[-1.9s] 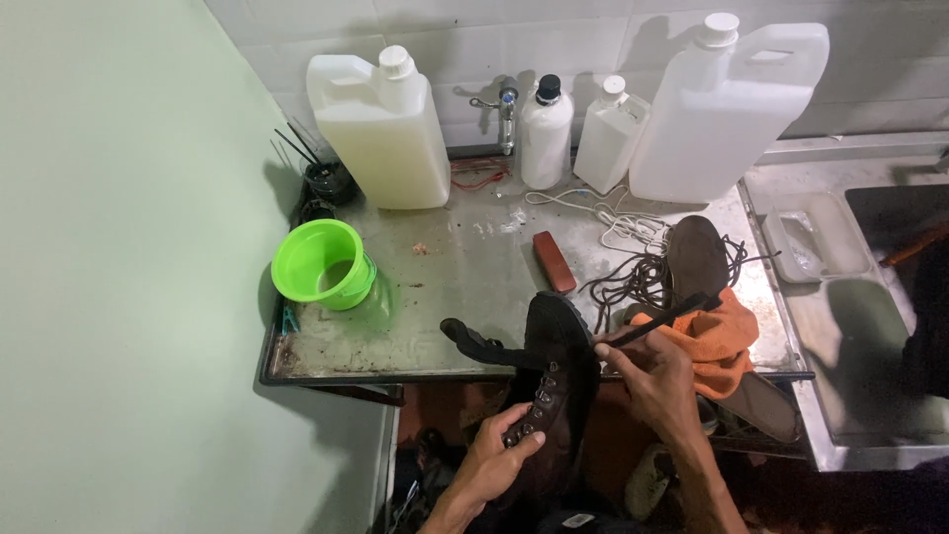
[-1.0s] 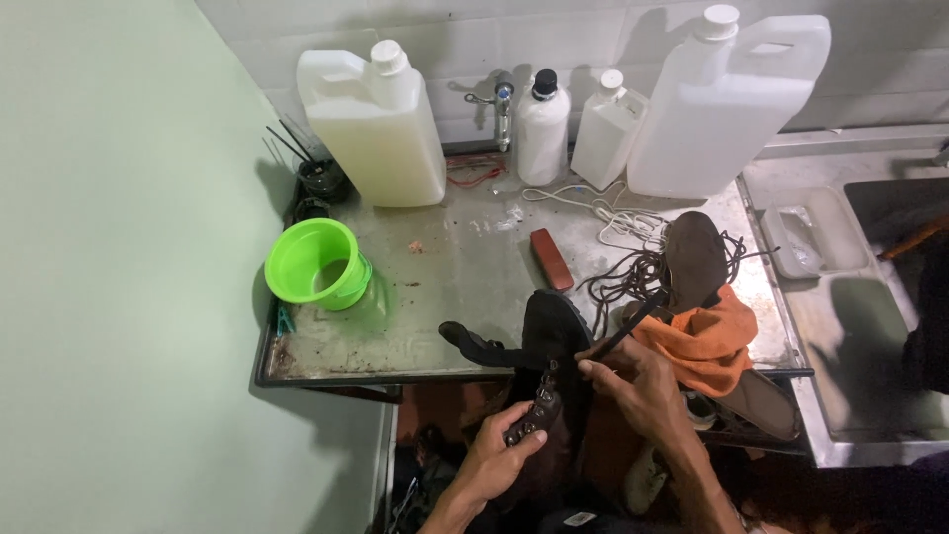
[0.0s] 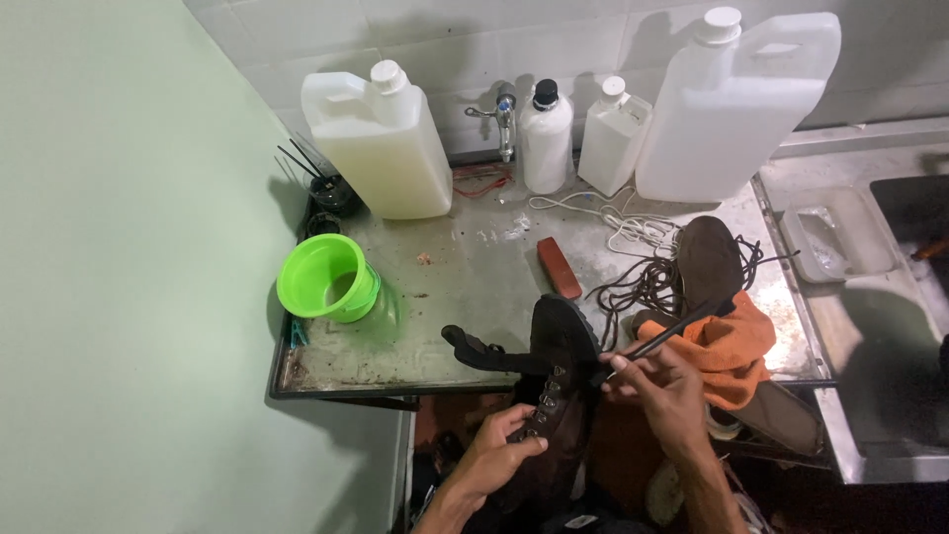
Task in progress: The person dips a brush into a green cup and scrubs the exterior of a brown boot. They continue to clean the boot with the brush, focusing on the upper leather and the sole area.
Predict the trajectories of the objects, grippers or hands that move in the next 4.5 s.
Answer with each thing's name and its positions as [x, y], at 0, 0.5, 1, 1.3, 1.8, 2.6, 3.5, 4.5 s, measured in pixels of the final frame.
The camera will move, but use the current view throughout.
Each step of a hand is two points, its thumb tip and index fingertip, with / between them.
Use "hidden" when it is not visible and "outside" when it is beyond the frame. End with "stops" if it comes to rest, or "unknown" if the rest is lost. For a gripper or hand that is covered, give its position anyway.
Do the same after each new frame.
thin black brush: [663, 337] [663, 380] [611, 388] [617, 380] [628, 371] [638, 369] [617, 345] [604, 364]
left hand: [547, 438]/[555, 422] [558, 420]/[562, 416] [565, 423]/[564, 416] [566, 424]/[566, 413] [569, 426]/[564, 416] [568, 427]/[564, 419] [563, 422]/[551, 401] [558, 423]/[557, 433]
right hand: [617, 361]/[616, 357] [626, 401]/[629, 405] [597, 422]/[577, 411] [601, 417]/[578, 412] [591, 397]/[595, 396] [600, 394]/[594, 397] [585, 371]/[591, 382] [576, 394]/[579, 395]

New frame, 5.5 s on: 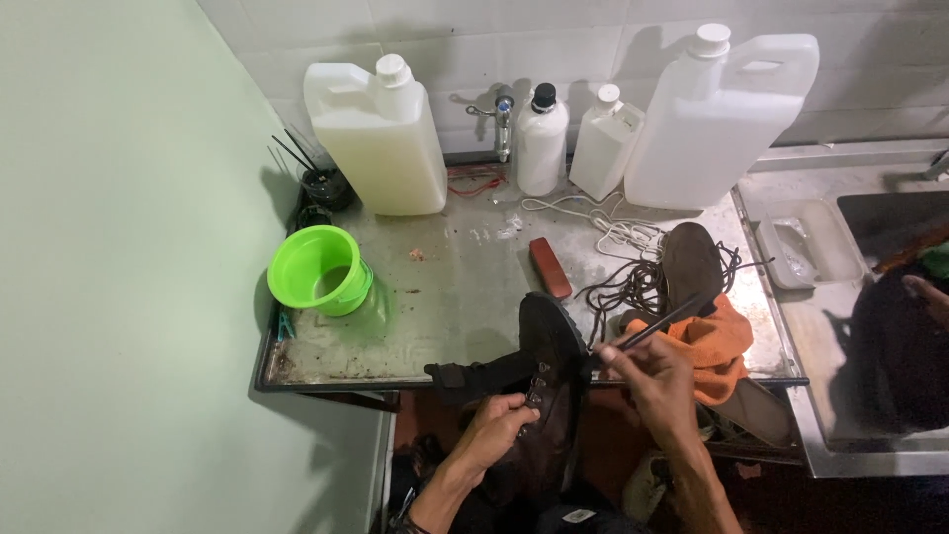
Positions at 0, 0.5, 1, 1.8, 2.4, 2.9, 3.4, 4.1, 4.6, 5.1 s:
thin black brush: [647, 331] [635, 340] [593, 373] [627, 340] [619, 342] [622, 344] [614, 337] [611, 341] [626, 335] [607, 346]
left hand: [539, 411]/[530, 425] [550, 422]/[554, 410] [547, 421]/[553, 406] [538, 420]/[518, 399] [539, 418]/[514, 399] [541, 418]/[540, 400] [544, 418]/[542, 402] [544, 418]/[539, 400] [544, 417]/[535, 397] [544, 418]/[523, 398]
right hand: [602, 356]/[604, 354] [593, 370]/[599, 370] [571, 404]/[575, 400] [592, 364]/[595, 358] [584, 365]/[588, 363] [589, 368]/[595, 363] [582, 360]/[590, 355] [584, 360]/[590, 356] [590, 362]/[597, 362] [583, 362]/[589, 360]

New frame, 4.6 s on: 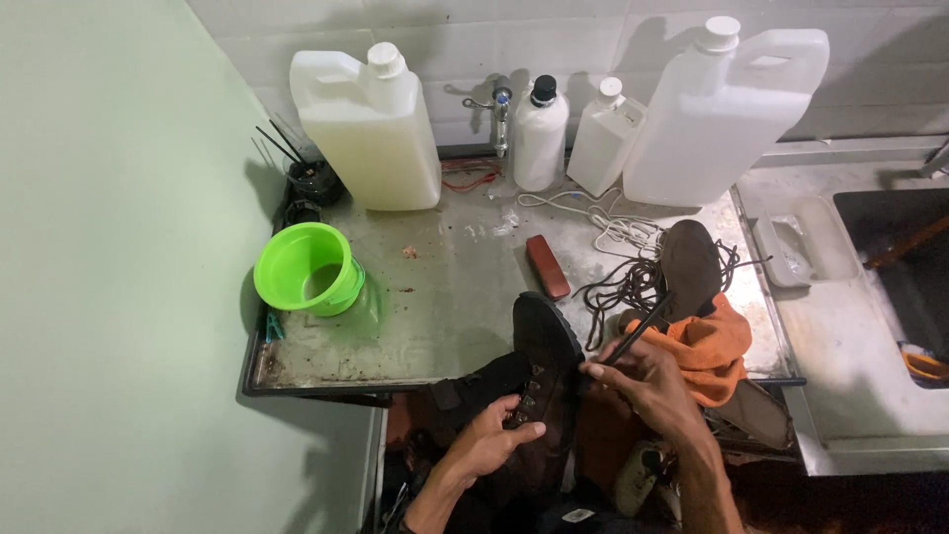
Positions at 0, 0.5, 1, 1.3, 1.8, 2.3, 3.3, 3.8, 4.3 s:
thin black brush: [627, 340] [608, 350] [639, 337] [627, 345] [627, 344] [627, 347] [624, 346] [627, 378] [598, 369]
left hand: [543, 421]/[532, 399] [542, 422]/[519, 400] [541, 420]/[533, 401] [539, 420]/[522, 397] [541, 421]/[546, 409] [541, 420]/[543, 407] [539, 420]/[529, 399] [530, 416]/[526, 391] [545, 400]/[515, 368]
right hand: [590, 367]/[597, 366] [583, 367]/[589, 364] [597, 361]/[603, 361] [592, 365]/[595, 364] [588, 366]/[593, 367] [589, 368]/[593, 369] [589, 363]/[593, 364] [589, 409]/[588, 409] [572, 397]/[572, 395]

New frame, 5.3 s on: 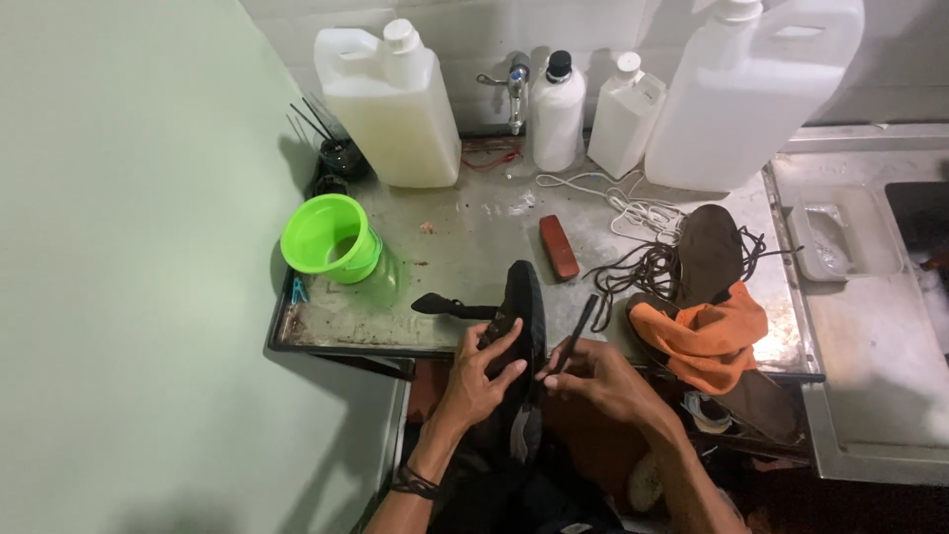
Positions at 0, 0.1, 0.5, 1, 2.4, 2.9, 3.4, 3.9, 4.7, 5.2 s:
thin black brush: [571, 341] [561, 329] [561, 315] [546, 311] [570, 313] [577, 300] [582, 297] [562, 306] [568, 299] [568, 298]
right hand: [544, 378]/[549, 370] [539, 368]/[541, 360] [533, 343]/[537, 335] [530, 352]/[528, 340] [548, 334]/[552, 329] [546, 329]/[554, 328] [553, 331]/[560, 329] [546, 336]/[550, 338] [547, 320]/[553, 321] [546, 320]/[554, 323]

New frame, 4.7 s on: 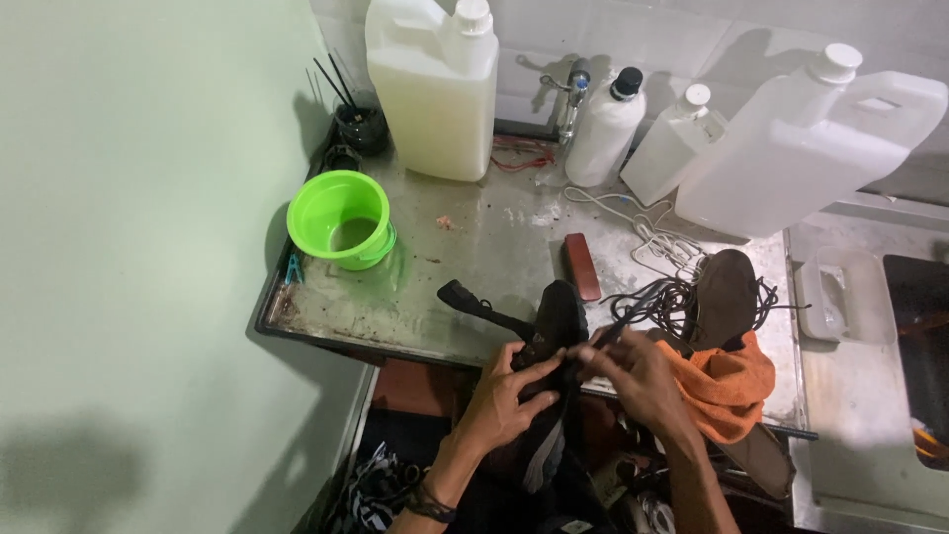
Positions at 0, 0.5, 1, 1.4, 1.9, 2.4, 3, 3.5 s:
thin black brush: [605, 338] [607, 339] [585, 349] [611, 335] [591, 346] [601, 346] [619, 347] [615, 338]
right hand: [581, 358]/[583, 358] [581, 358]/[586, 361] [571, 382]/[562, 373] [581, 360]/[587, 361] [574, 379]/[566, 374] [580, 369]/[579, 368] [600, 363]/[599, 361] [581, 371]/[587, 374]

